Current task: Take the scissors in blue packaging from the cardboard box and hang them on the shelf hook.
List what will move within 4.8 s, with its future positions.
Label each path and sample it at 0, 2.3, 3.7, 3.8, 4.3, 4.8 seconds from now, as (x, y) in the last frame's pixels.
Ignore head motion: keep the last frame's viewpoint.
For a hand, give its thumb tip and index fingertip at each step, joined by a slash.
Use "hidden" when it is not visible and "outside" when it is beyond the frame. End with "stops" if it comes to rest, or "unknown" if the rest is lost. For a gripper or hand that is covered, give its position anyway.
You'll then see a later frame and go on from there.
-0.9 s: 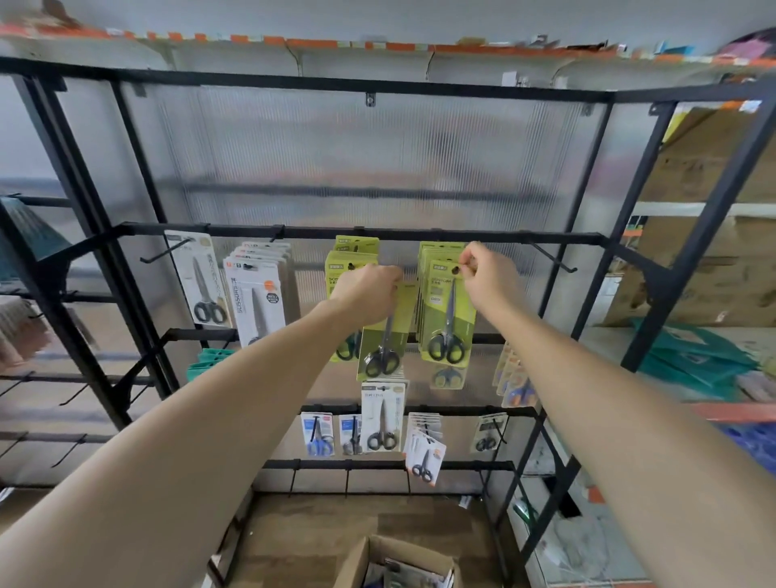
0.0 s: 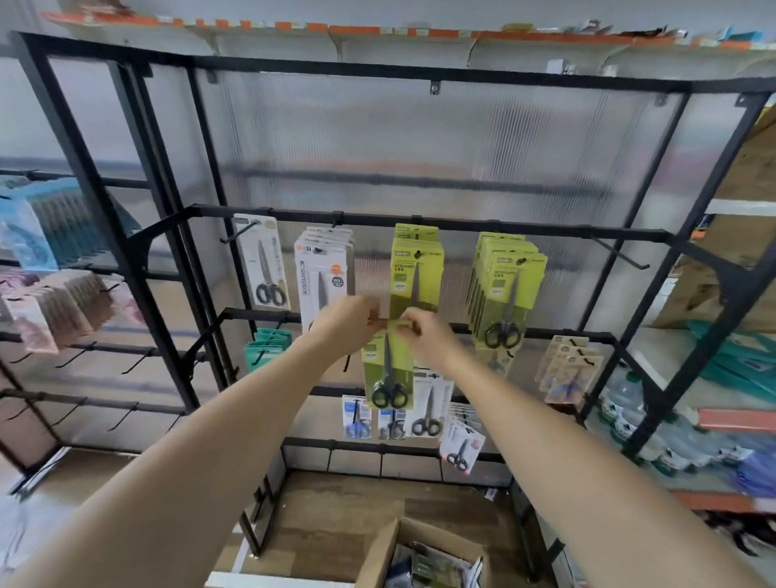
green scissors pack: (388, 365) (414, 295) stops
left hand: (384, 318)/(373, 321) (454, 531)/(448, 523) outside outside outside (398, 583)/outside
right hand: (396, 327)/(398, 333) (464, 549)/(477, 551) outside outside outside outside

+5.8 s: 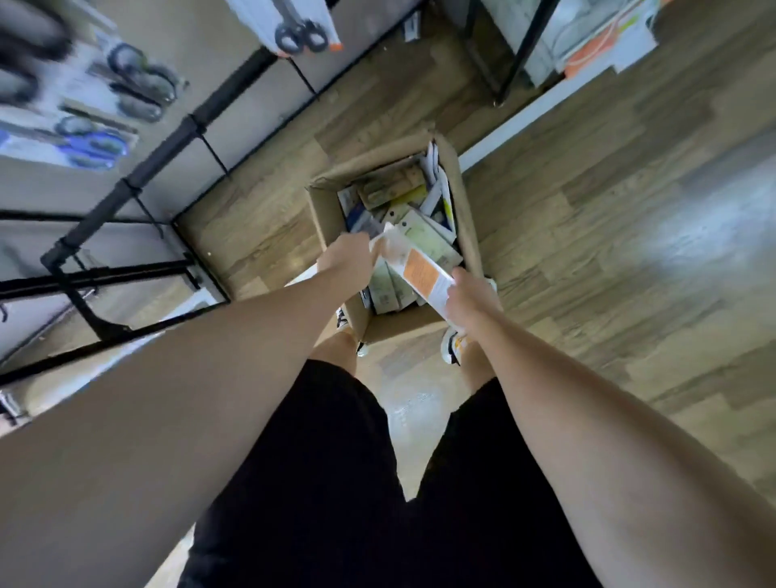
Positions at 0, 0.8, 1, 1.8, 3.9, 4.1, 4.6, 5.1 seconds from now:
white scissors pack: (375, 249) (201, 336) (137, 399) hidden outside outside (85, 88) outside
left hand: (370, 246)/(361, 258) outside outside outside unknown
right hand: (454, 298)/(455, 282) (163, 529)/(190, 552) outside unknown

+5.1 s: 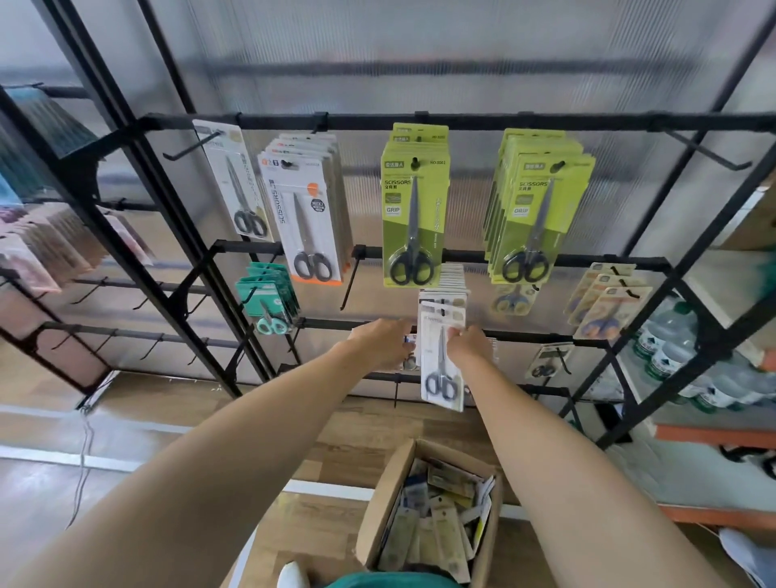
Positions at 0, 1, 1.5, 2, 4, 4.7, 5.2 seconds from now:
white scissors pack: (441, 358) (435, 327) stops
green scissors pack: hidden hidden hidden (411, 529) (419, 460) (361, 413) (355, 387)
white scissors pack: hidden hidden hidden hidden (389, 443) (328, 420) (317, 410)
left hand: (413, 343)/(416, 320) (418, 448)/(422, 432) (413, 511)/(413, 503) (405, 506)/(411, 506) (392, 415)/(389, 420) (329, 386)/(340, 382) (324, 359)/(328, 360)
right hand: (456, 328)/(464, 334) (433, 483)/(449, 482) (409, 538)/(418, 543) (401, 542)/(414, 550) (398, 454)/(404, 462) (337, 399)/(379, 388) (369, 371)/(366, 376)

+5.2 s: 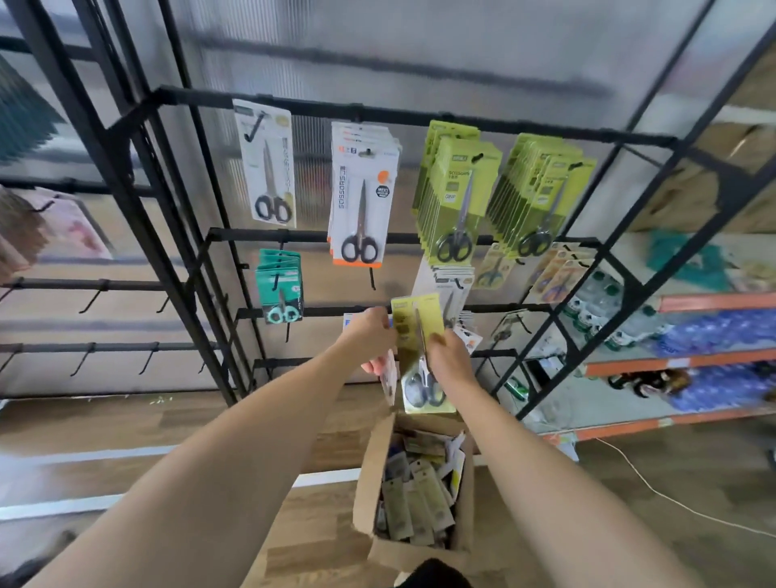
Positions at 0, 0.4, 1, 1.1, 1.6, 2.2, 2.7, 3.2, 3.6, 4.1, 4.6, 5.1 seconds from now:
green scissors pack: (421, 352) (472, 272) (478, 213) (480, 216) (471, 218) (465, 207) stops
white scissors pack: (389, 376) (404, 289) (414, 240) (412, 246) (416, 252) (396, 318) (396, 372) (427, 363) (458, 358) (465, 337) (456, 320) (457, 302)
left hand: (391, 331)/(390, 332) (406, 259)/(409, 267) (419, 177)/(422, 186) (412, 183)/(421, 185) (417, 190)/(427, 199) (387, 259)/(397, 268) (392, 321)/(397, 324) (426, 309)/(424, 316) (451, 307)/(450, 302) (461, 309)/(456, 299) (456, 307)/(445, 302) (449, 353)/(441, 343)
right hand: (434, 336)/(428, 341) (494, 252)/(499, 244) (499, 186)/(497, 197) (501, 195)/(504, 204) (497, 196)/(497, 212) (427, 288)/(425, 291) (428, 331)/(428, 340) (453, 318)/(449, 315) (476, 314)/(473, 320) (475, 291)/(469, 293) (467, 288)/(469, 294) (466, 365)/(466, 361)

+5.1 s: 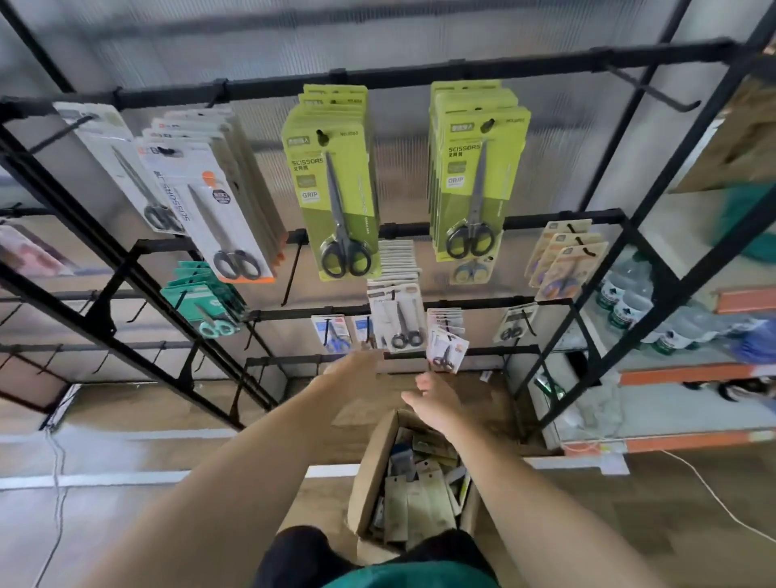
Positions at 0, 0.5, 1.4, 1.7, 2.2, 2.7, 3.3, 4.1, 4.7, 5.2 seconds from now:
green scissors pack: hidden hidden (425, 515) (420, 519) (410, 506) (405, 517) (394, 522) (406, 502) (449, 430) (435, 425)
green scissors pack: hidden hidden (408, 507) (403, 503) (395, 488) (387, 473) hidden hidden (411, 415) (397, 424)
left hand: (381, 381)/(380, 364) (415, 435)/(407, 434) (398, 509)/(402, 505) (397, 512)/(412, 511) (390, 499)/(395, 504) (383, 495)/(383, 494) (360, 502)/(371, 504) (392, 463)/(402, 469) (425, 394)/(432, 393) (387, 396)/(400, 380)
right hand: (406, 394)/(417, 384) (421, 460)/(435, 462) (409, 531)/(419, 535) (408, 531)/(423, 539) (413, 534)/(423, 538) (410, 536)/(416, 535) (389, 530)/(394, 533) (411, 509)/(416, 503) (441, 422)/(444, 403) (420, 414)/(419, 413)

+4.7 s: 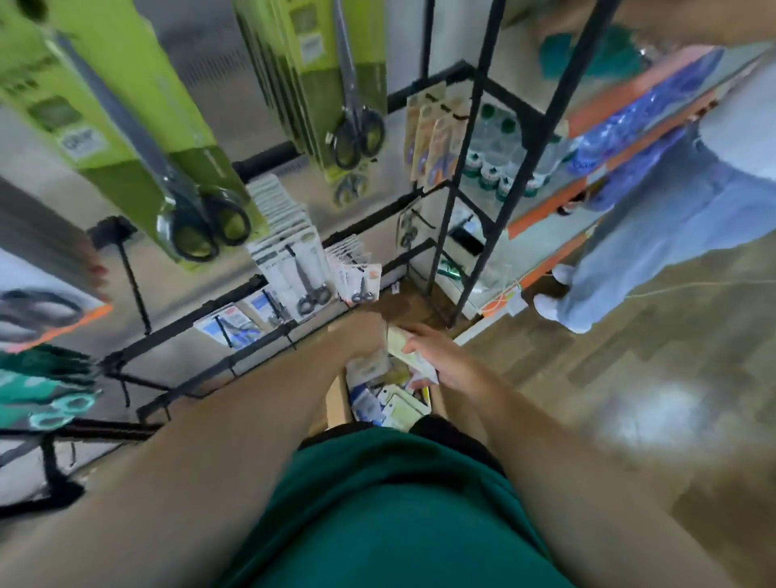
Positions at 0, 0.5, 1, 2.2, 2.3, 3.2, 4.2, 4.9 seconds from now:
green scissors pack: (412, 353) (404, 359) (343, 400) (135, 360) (111, 342) (107, 170) outside outside
green scissors pack: (367, 361) (363, 380) (309, 433) (104, 414) (89, 393) outside (318, 110) (338, 64)
left hand: (370, 334)/(374, 328) (340, 360)/(342, 336) (275, 417)/(278, 383) outside outside outside outside outside
right hand: (403, 351)/(395, 332) (382, 356)/(379, 356) (337, 452)/(346, 385) (227, 325)/(231, 324) (214, 298)/(214, 300) (224, 196)/(279, 174) (318, 80)/(342, 109) (360, 103)/(386, 124)

